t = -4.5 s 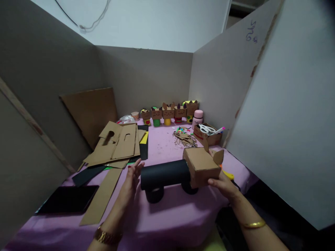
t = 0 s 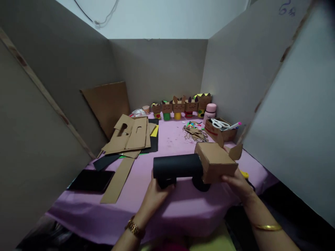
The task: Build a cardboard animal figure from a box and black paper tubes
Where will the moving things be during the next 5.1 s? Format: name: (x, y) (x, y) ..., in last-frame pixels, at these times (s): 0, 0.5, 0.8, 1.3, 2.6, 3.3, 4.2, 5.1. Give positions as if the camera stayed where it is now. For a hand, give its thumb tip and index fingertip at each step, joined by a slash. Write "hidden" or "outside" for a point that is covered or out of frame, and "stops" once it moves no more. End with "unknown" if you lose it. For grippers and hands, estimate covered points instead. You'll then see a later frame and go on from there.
cardboard animal figure with box head and black tube body: (197, 165) (220, 157) (218, 157) (206, 157) (196, 167) stops
short black paper tube: (167, 183) (152, 187) (160, 186) (165, 183) (167, 191) (170, 190) (171, 188) (167, 193)
yellow hot glue gun: (243, 174) (243, 174) (243, 174) (243, 174) (243, 174) (243, 174) (232, 165) (234, 166)
left hand: (173, 185)/(165, 169) (142, 180)/(163, 174) (152, 185)/(160, 167) (172, 196)/(157, 165) (162, 191)/(162, 178) (162, 188)/(164, 179) (163, 189)/(164, 181) (163, 190)/(166, 183)
right hand: (222, 175)/(221, 152) (244, 164)/(234, 159) (242, 164)/(235, 159) (231, 165)/(234, 148) (222, 171)/(220, 147) (238, 177)/(235, 161) (231, 168)/(230, 156) (232, 168)/(230, 161)

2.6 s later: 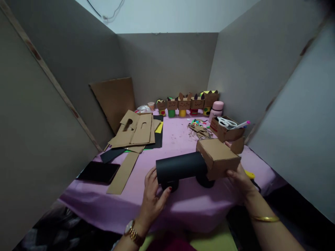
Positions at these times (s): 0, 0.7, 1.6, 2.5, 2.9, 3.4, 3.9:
yellow hot glue gun: (249, 174) (249, 174) (238, 164) (239, 165) (239, 163) (241, 160) (243, 156)
right hand: (227, 169)/(226, 145) (244, 176)/(241, 160) (236, 167)/(236, 155) (237, 167)/(235, 160) (236, 165)/(234, 158) (232, 167)/(229, 161) (241, 160)/(240, 157)

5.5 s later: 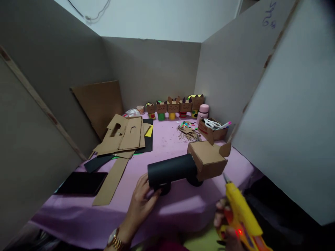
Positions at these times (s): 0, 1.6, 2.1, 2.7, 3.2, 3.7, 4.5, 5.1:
cardboard animal figure with box head and black tube body: (190, 165) (190, 165) (190, 165) (190, 165) (190, 165) (194, 167) (190, 151) (185, 155)
short black paper tube: (163, 189) (159, 185) (159, 185) (159, 185) (162, 188) (163, 184) (150, 183) (147, 189)
yellow hot glue gun: (242, 213) (225, 157) (223, 160) (228, 167) stops
right hand: (227, 223)/(219, 211) (224, 160)/(225, 155) (221, 166)/(223, 156) (225, 169)/(234, 160) (198, 167)/(234, 156) (204, 165)/(227, 142) (196, 144)/(200, 124) (193, 152)/(200, 125)

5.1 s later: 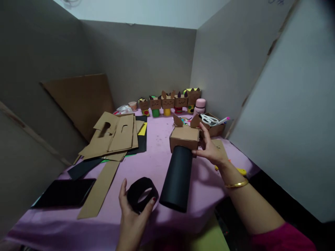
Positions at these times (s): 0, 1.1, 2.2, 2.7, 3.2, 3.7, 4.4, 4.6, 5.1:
cardboard animal figure with box head and black tube body: (182, 156) (195, 152) stops
short black paper tube: (142, 195) (168, 197) (185, 194) (179, 194) (182, 195) (185, 194) stops
left hand: (151, 193)/(124, 179) (175, 201)/(154, 178) (195, 197)/(169, 171) (189, 193)/(163, 171) (184, 201)/(166, 174) (182, 197)/(170, 170) (184, 194)/(174, 169) (182, 194)/(171, 170) (173, 206)/(178, 194)
right hand: (191, 154)/(198, 123) (214, 154)/(224, 139) (207, 174)/(201, 167) (199, 194)/(206, 174) (185, 205)/(198, 176) (184, 199)/(192, 176) (185, 192)/(186, 175) (183, 194)/(184, 175) (188, 194)/(192, 173)

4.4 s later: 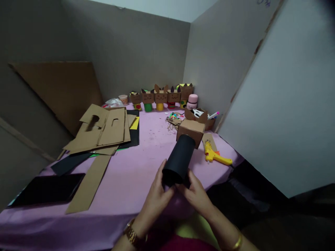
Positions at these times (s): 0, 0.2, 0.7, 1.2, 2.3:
left hand: (175, 183)/(165, 161) (174, 183)/(163, 162) (165, 194)/(170, 182) (171, 187)/(180, 176) (176, 182)/(177, 178)
right hand: (176, 181)/(177, 166) (175, 183)/(175, 165) (179, 183)/(183, 163) (191, 177)/(195, 160) (214, 159)/(214, 149)

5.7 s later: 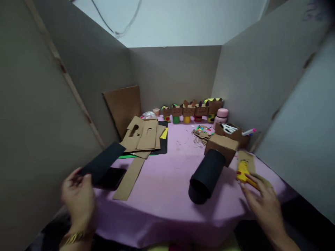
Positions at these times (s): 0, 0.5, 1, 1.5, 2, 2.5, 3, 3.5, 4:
cardboard animal figure with box head and black tube body: (214, 160) (214, 160) (214, 160) (219, 154) (216, 157) stops
flat black paper strip: (102, 163) (222, 230) (239, 222) (231, 193) (228, 192) (227, 195) (232, 194) (228, 191) (228, 192)
left hand: (92, 172)/(82, 165) (178, 206)/(176, 192) (195, 176)/(196, 167) (202, 169)/(203, 162) (191, 177)/(191, 167) (191, 175)/(193, 171) (199, 183)/(189, 163) (204, 187)/(197, 169) (204, 187)/(199, 172)
right hand: (245, 186)/(245, 177) (246, 242)/(223, 220) (245, 222)/(239, 226) (231, 193)/(228, 199) (226, 194)/(227, 198) (227, 197)/(228, 200) (233, 199)/(233, 204) (230, 194)/(226, 197) (242, 196)/(232, 200)

